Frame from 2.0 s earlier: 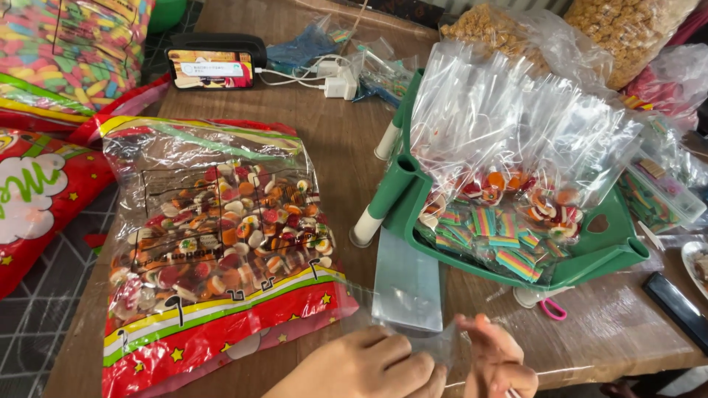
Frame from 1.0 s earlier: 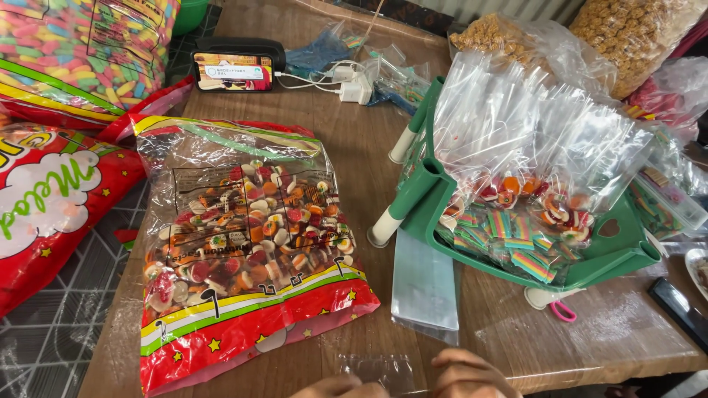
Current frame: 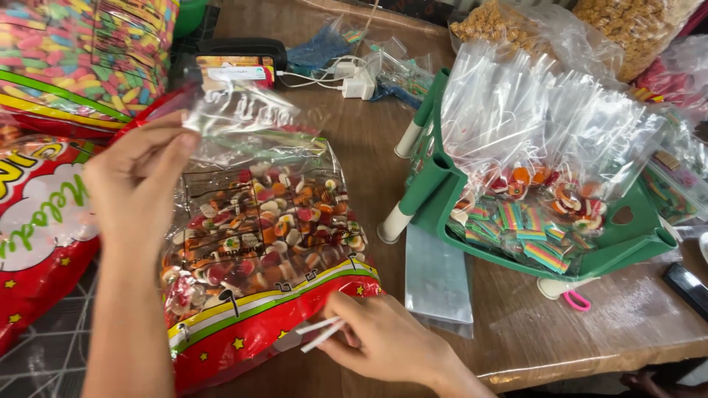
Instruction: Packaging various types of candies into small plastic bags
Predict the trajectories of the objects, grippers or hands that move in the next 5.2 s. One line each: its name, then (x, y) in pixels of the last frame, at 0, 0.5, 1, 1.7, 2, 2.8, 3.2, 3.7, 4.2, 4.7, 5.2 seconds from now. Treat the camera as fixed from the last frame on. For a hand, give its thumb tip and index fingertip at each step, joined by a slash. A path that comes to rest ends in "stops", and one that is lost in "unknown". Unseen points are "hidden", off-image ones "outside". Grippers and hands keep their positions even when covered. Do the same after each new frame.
small clear plastic bag: (249, 116) (293, 162) (288, 164) (309, 179) (325, 186) (331, 200) (337, 206) stops
white plastic tweezers: (321, 332) (306, 242) (328, 280) (350, 296) (372, 300) (392, 297) (355, 302) (408, 248) (351, 301) (368, 306) (388, 233)
left hand: (191, 145)/(192, 133) (233, 174)/(241, 168) (269, 194)/(273, 184) (293, 208)/(301, 202) (321, 222)/(321, 222) (331, 220)/(329, 221) (336, 226)/(335, 226) (341, 235)/(339, 234) (338, 228)/(338, 227) (338, 231)/(337, 230) (342, 237)/(341, 232)
right hand: (324, 340)/(325, 326) (309, 261)/(308, 222) (346, 281)/(351, 283) (379, 297)/(366, 293) (395, 296)/(390, 292) (414, 291)/(411, 280) (373, 302)/(369, 300) (420, 252)/(417, 247) (372, 303)/(365, 297) (391, 301)/(385, 294) (403, 244)/(403, 231)

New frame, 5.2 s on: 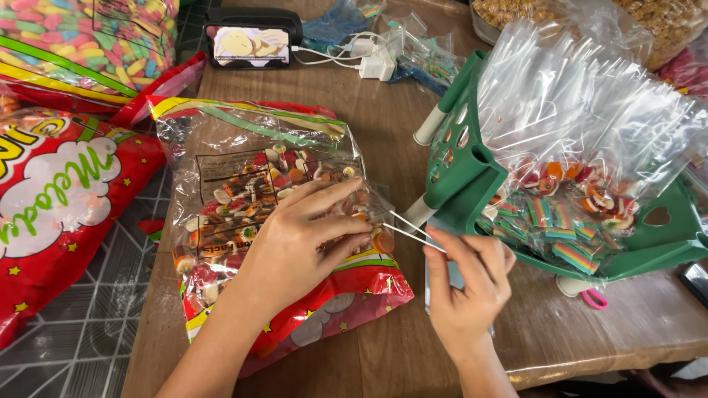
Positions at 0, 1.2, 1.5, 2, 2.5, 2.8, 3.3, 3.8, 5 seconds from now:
small clear plastic bag: (363, 208) (360, 210) (363, 213) (365, 211) (364, 211) (368, 214) (323, 188) (301, 192) (304, 199)
white plastic tweezers: (415, 232) (412, 309) (401, 221) (374, 307) (383, 313) (406, 222) (366, 69) (288, 47) (283, 65)
left hand: (368, 236)/(366, 231) (362, 233)/(363, 229) (367, 242)/(371, 237) (363, 232)/(365, 227) (362, 235)/(364, 231) (366, 242)/(368, 234) (312, 208)/(322, 198) (308, 210)/(305, 193) (298, 220)/(301, 177)
right hand: (431, 244)/(432, 231) (438, 308)/(435, 297) (420, 233)/(419, 220) (392, 310)/(387, 303) (410, 312)/(410, 304) (429, 237)/(428, 224) (386, 79)/(373, 90) (303, 69)/(300, 53) (296, 85)/(295, 72)

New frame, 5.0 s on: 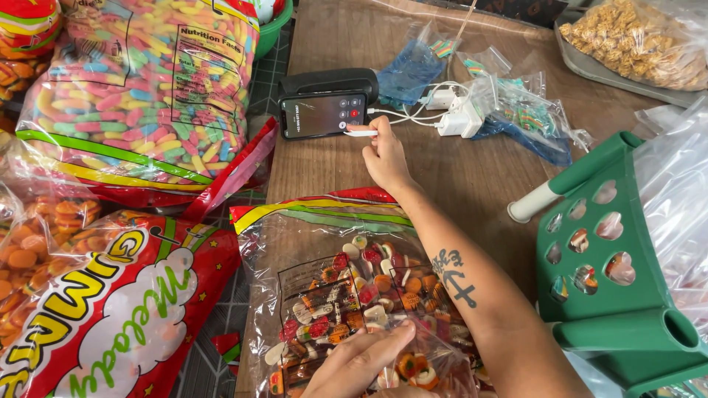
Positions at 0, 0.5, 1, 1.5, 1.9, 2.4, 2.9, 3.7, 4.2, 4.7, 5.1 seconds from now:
small clear plastic bag: (423, 365) (426, 369) (428, 370) (448, 378) (466, 385) (494, 396) (506, 343) (458, 336) (497, 369) (491, 373) (498, 384)
white plastic tweezers: (361, 132) (357, 136) (359, 136) (368, 129) (397, 85) (540, 302) (564, 330) outside outside outside outside
left hand: (416, 397)/(415, 330) (420, 396)/(420, 329) (421, 393)/(422, 333) (394, 360)/(409, 327) (423, 389)/(434, 373) (506, 392)/(508, 374) (555, 334)/(541, 291) (484, 309)/(485, 290) (511, 339)/(513, 327) (516, 357)/(514, 342) (523, 363)/(520, 345)
right hand: (372, 151)/(374, 139) (370, 154)/(371, 140) (370, 154)/(370, 138) (369, 142)/(373, 132) (408, 97)/(402, 113) (531, 343)/(475, 303) (490, 388)/(523, 354) outside outside outside outside

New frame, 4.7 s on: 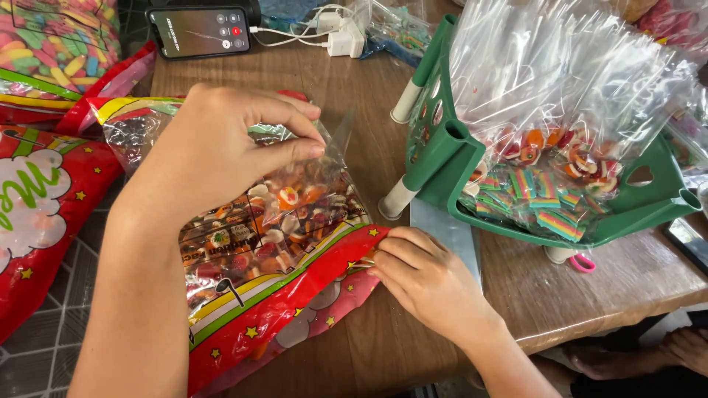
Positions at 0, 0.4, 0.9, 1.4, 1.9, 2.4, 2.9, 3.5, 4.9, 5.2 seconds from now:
small clear plastic bag: (304, 171) (312, 180) (316, 184) (317, 182) (313, 188) (325, 206) (325, 191) (325, 199) (326, 194) (330, 196)
white plastic tweezers: (365, 263) (369, 273) (373, 285) (374, 286) (388, 302) (414, 156) (384, 329) (382, 303) hidden (414, 262)
left hand: (319, 154)/(319, 146) (325, 158)/(326, 150) (327, 159)/(327, 152) (320, 143)/(325, 142) (334, 158)/(336, 155) (356, 182)/(358, 182) (346, 158)/(346, 160) (356, 174)/(356, 170) (345, 167)/(348, 165) (349, 168)/(352, 171)
right hand: (371, 268)/(378, 264) (379, 258)/(383, 278) (389, 279)/(388, 276) (390, 278)/(390, 278) (402, 291)/(401, 286) (429, 160)/(430, 152) (399, 318)/(403, 300) (409, 299)/(410, 290) (365, 266)/(361, 276) (436, 250)/(433, 241)

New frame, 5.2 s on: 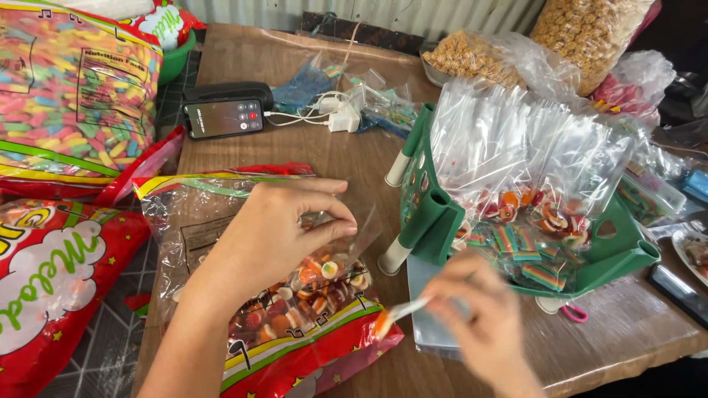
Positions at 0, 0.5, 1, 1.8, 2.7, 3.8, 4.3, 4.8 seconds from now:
white plastic tweezers: (407, 308) (406, 296) (417, 266) (432, 223) hidden hidden (359, 342) (338, 367)
left hand: (349, 229)/(352, 231) (352, 224)/(356, 223) (352, 224)/(354, 223) (359, 232)/(360, 232) (342, 222)/(344, 221) (337, 222)/(342, 219) (338, 222)/(343, 222) (340, 224)/(346, 224)
right hand: (426, 297)/(423, 289) (419, 291)/(419, 277) (349, 317)/(354, 332) (449, 228)/(445, 226) (337, 308)/(345, 324) (345, 335)/(343, 329) (347, 348)/(357, 346) (345, 372)/(347, 363)

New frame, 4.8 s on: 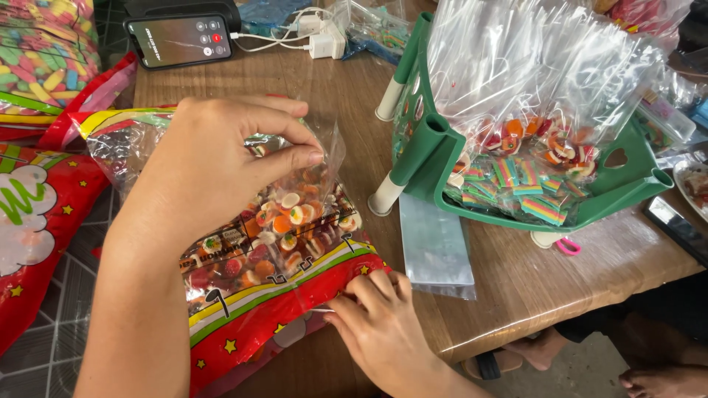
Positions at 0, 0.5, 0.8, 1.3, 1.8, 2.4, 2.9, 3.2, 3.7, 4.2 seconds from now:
small clear plastic bag: (301, 190) (299, 192) (309, 197) (296, 189) (296, 189) (293, 192) (298, 193) (315, 183) (442, 253) (467, 280)
white plastic tweezers: (322, 310) (373, 296) (370, 143) (322, 303) (324, 300) (371, 227) (421, 150) (447, 161) (464, 231) (528, 239)
left hand: (310, 157)/(318, 156) (315, 159)/(321, 160) (322, 171)/(336, 170) (317, 156)/(320, 160) (320, 159)/(323, 164) (320, 159)/(320, 164) (325, 161)/(329, 163) (336, 154)/(342, 166) (451, 193)/(453, 188) (561, 263)/(543, 261)
right hand: (329, 314)/(331, 306) (391, 291)/(387, 284) (386, 146)/(386, 134) (332, 303)/(330, 297) (339, 292)/(338, 292) (330, 289)/(331, 294) (427, 163)/(422, 157) (456, 168)/(433, 172) (382, 288)/(388, 233) (448, 271)/(488, 268)

